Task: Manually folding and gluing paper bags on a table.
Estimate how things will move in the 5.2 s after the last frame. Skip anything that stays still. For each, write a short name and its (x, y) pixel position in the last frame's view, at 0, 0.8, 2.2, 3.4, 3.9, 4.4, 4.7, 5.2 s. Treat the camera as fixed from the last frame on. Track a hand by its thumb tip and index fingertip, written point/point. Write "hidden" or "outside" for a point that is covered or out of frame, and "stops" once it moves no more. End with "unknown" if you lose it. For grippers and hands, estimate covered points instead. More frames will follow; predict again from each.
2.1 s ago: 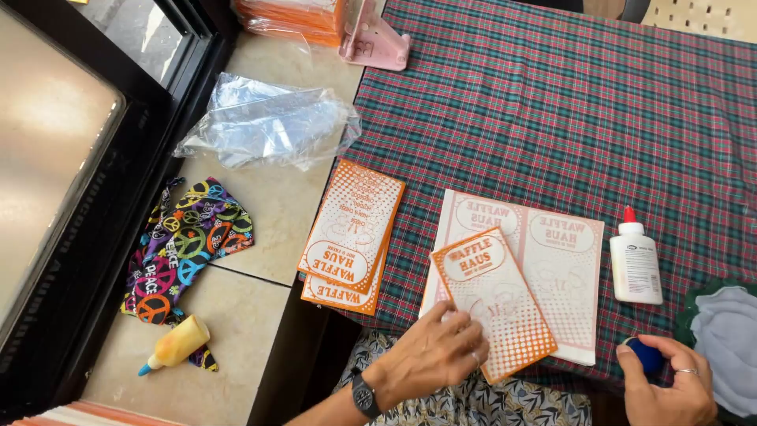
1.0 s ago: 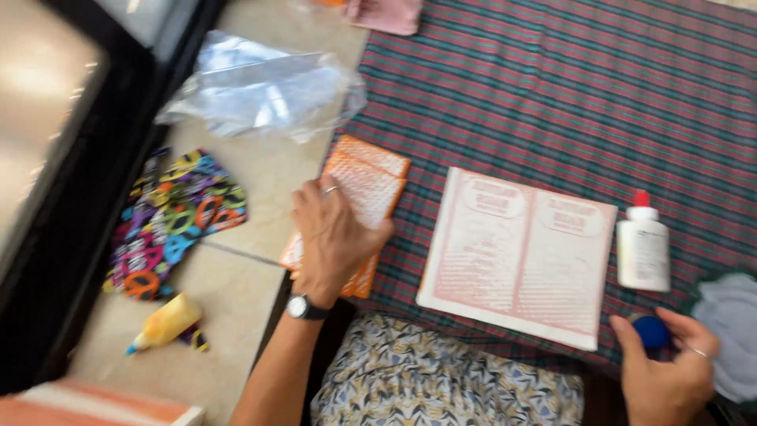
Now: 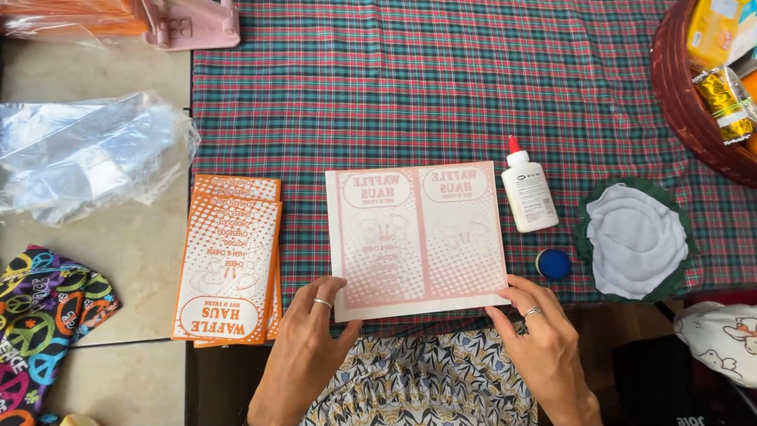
printed Waffle Haus paper sheet: (416, 240) (414, 240) (417, 238) (417, 237) (409, 232) (407, 226) (407, 226) (414, 230)
left hand: (358, 321)/(344, 280) (357, 320)/(345, 292) (355, 316)/(345, 297) (349, 308)/(343, 303) (348, 301)/(342, 306) (348, 300)/(340, 308) (347, 300)/(318, 302) (361, 336)/(368, 304)
right hand: (490, 309)/(499, 290) (447, 319)/(451, 294) (416, 321)/(423, 302) (423, 304)/(428, 295) (420, 299)/(424, 293) stops

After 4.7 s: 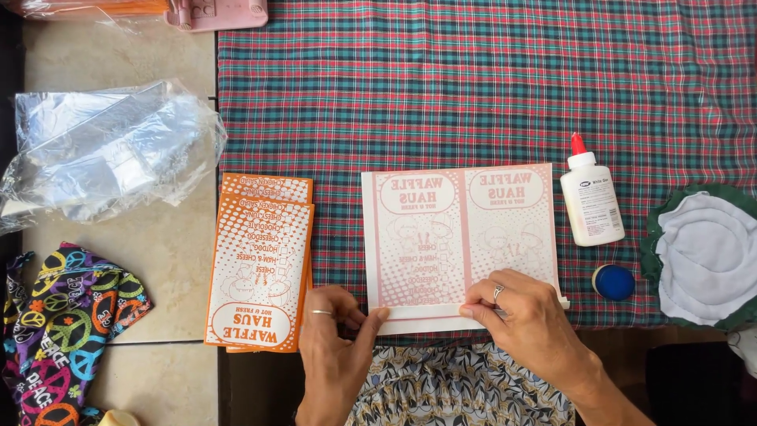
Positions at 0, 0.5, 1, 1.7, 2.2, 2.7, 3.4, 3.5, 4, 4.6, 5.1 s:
round blue cap: (614, 282) (614, 282) (614, 282) (614, 282) (614, 282) (614, 282) (614, 282) (621, 281) (510, 316) (535, 314) (437, 326)
left hand: (384, 309)/(353, 312) (398, 349)/(407, 316) (458, 387)/(451, 316) (456, 389)/(476, 310) (451, 385)/(493, 310) (451, 377)/(491, 307) (420, 337)/(490, 306) (430, 338)/(492, 308) (427, 337)/(486, 307) (414, 351)/(432, 320) (445, 356)/(420, 312)
right hand: (462, 309)/(468, 305) (463, 308)/(472, 307) (480, 319)/(488, 311) (496, 307)/(509, 308) (523, 310)/(529, 309) (535, 311)/(550, 309) (581, 302)/(579, 294) (609, 296)/(627, 288) (503, 338)/(507, 319) (523, 335)/(527, 316) (422, 341)/(425, 321)

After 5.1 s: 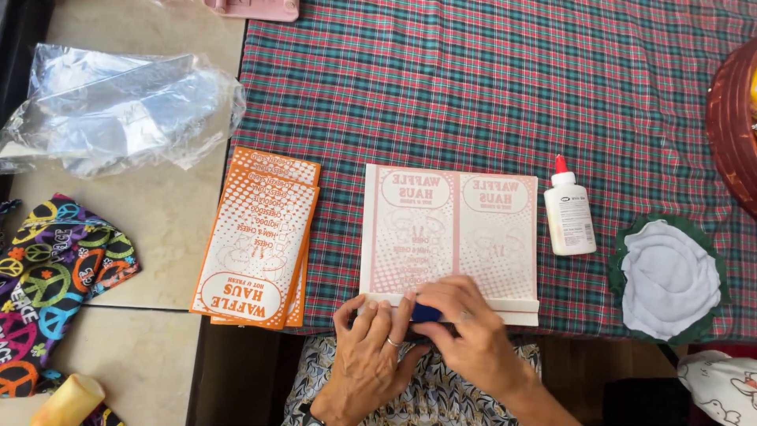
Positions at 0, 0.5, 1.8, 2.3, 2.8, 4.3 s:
round blue cap: (426, 311) (407, 302) (327, 289) (324, 276) (322, 264) (322, 264)
left hand: (430, 341)/(411, 295) (441, 358)/(420, 304) (347, 301)/(334, 289) (329, 287)/(345, 266) (366, 315)/(361, 311) (454, 315)/(461, 305)
right hand: (411, 321)/(418, 299) (406, 313)/(419, 275) (430, 324)/(428, 313) (430, 324)/(427, 311) (425, 319)/(428, 313) (508, 319)/(516, 309)

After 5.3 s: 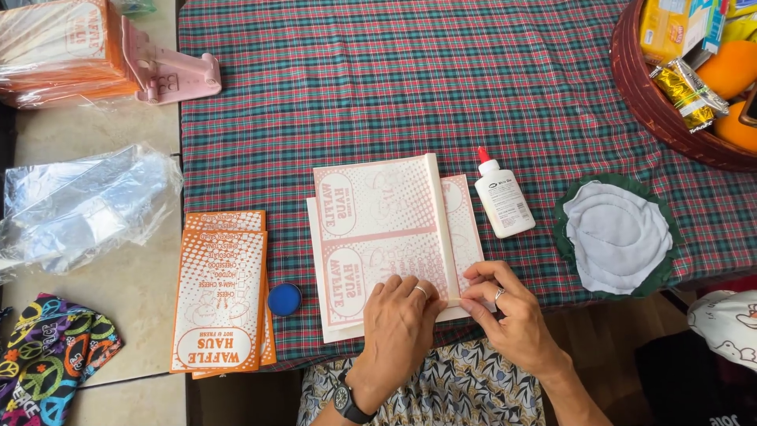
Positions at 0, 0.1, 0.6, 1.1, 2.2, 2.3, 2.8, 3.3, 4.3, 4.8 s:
left hand: (444, 297)/(431, 306) (444, 297)/(428, 305) (443, 293)/(428, 303) (442, 292)/(429, 301) (423, 311)/(409, 291) (402, 313)/(385, 299) (355, 316)/(339, 320) (354, 313)/(338, 319) (362, 328)/(357, 308) (377, 313)/(358, 311)
right hand: (464, 301)/(463, 300) (462, 299)/(465, 300) (460, 297)/(464, 301) (459, 297)/(465, 299) (462, 323)/(451, 313) (453, 329)/(439, 309) (430, 338)/(424, 307) (432, 334)/(423, 308) (436, 327)/(421, 307) (438, 327)/(417, 313)

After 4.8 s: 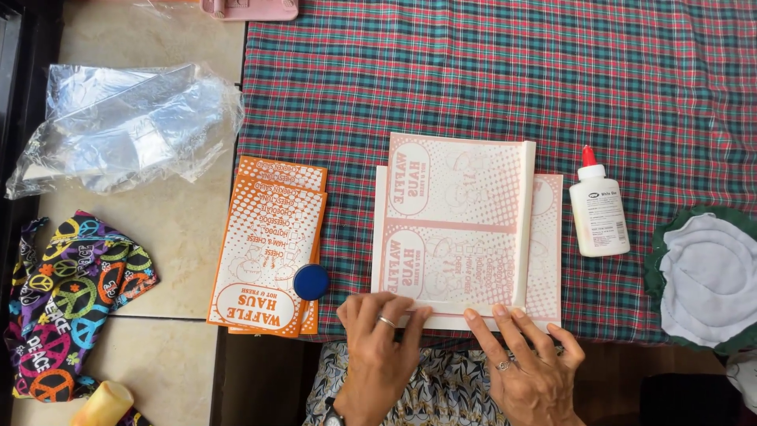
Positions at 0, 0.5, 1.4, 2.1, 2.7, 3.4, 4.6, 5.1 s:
printed Waffle Haus paper sheet: (457, 225) (454, 224) (454, 223) (452, 228) (452, 224) (451, 227) (452, 228) (437, 242)
round blue cap: (311, 282) (311, 279) (428, 316) (375, 311) (358, 306) (332, 307) (548, 339) (516, 288)
left hand: (431, 310)/(412, 304) (331, 287)/(333, 267) (452, 330)/(446, 303) (391, 319)/(390, 298) (384, 311)/(374, 291) (352, 310)/(349, 294) (465, 349)/(448, 316) (475, 362)/(488, 337)
right hand: (490, 336)/(471, 316) (488, 338)/(470, 316) (493, 334)/(470, 312) (539, 339)/(518, 307) (536, 335)/(513, 305) (523, 342)/(511, 308) (521, 334)/(534, 324) (484, 291)/(505, 280)

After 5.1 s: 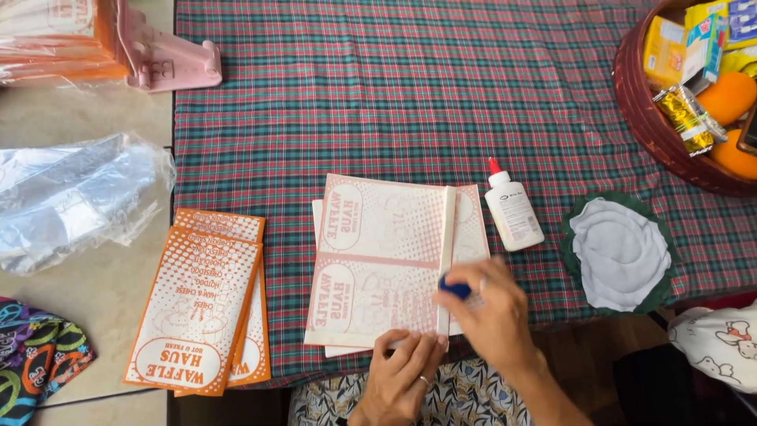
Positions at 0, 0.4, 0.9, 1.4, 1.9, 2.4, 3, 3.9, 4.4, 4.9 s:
printed Waffle Haus paper sheet: (382, 260) (377, 258) (358, 324) (392, 378) (400, 368) (397, 399) (412, 385) (466, 337) (408, 264) (404, 263)
round blue cap: (455, 288) (456, 186) (462, 210) stops
left hand: (434, 365)/(442, 340) (442, 366)/(441, 348) (432, 389)/(432, 392) (415, 345)/(411, 309) (406, 334)/(404, 325) (400, 340)/(391, 335) (412, 363)/(403, 339) (442, 348)/(439, 344) (377, 343)/(386, 331) (387, 337)/(385, 329)
right hand: (431, 297)/(447, 283) (433, 196)/(455, 193) (444, 274)/(441, 280) (434, 360)/(418, 336) (463, 372)/(450, 352) (469, 383)/(466, 378) (473, 383)/(470, 378) (515, 319)/(522, 320) (445, 332)/(440, 324) (445, 329)/(436, 321)

